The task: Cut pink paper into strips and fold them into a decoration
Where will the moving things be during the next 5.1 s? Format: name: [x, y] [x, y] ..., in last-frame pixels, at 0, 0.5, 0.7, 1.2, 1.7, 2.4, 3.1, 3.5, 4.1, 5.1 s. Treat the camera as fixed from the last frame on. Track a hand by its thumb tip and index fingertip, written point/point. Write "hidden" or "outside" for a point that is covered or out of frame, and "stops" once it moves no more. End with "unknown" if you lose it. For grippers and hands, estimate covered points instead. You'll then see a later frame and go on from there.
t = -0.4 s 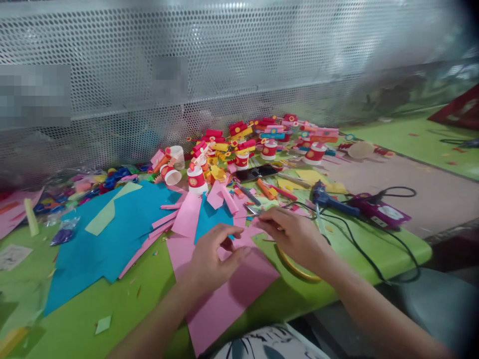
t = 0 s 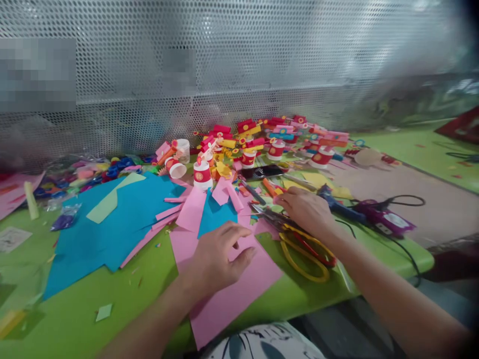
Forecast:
wide pink paper strip: [192, 209] [192, 209] [192, 209] [192, 209] [195, 210] [215, 223] [214, 224] [214, 225] [219, 235] [219, 235]
narrow pink paper strip: [168, 212] [168, 212] [168, 212] [168, 212] [168, 212] [168, 212] [195, 202] [193, 202] [206, 195] [220, 199]
narrow pink paper strip: [165, 221] [165, 221] [165, 221] [165, 221] [165, 221] [165, 221] [165, 221] [193, 204] [203, 203] [226, 211]
left hand: [253, 249]/[252, 235] [253, 252]/[254, 239] [253, 251]/[255, 242] [142, 179]/[158, 190] [190, 209]/[188, 196] [202, 217]/[202, 226] [180, 216]/[180, 200] [181, 216]/[183, 207] [202, 209]/[206, 208] [221, 212]/[217, 218]
right hand: [278, 198]/[280, 202] [278, 200]/[281, 199] [282, 199]/[284, 197] [210, 245]/[208, 244] [216, 248]/[215, 251] [225, 248]/[214, 243] [224, 248]/[216, 246] [224, 249]/[216, 247] [222, 228]/[215, 220] [231, 203]/[238, 210]

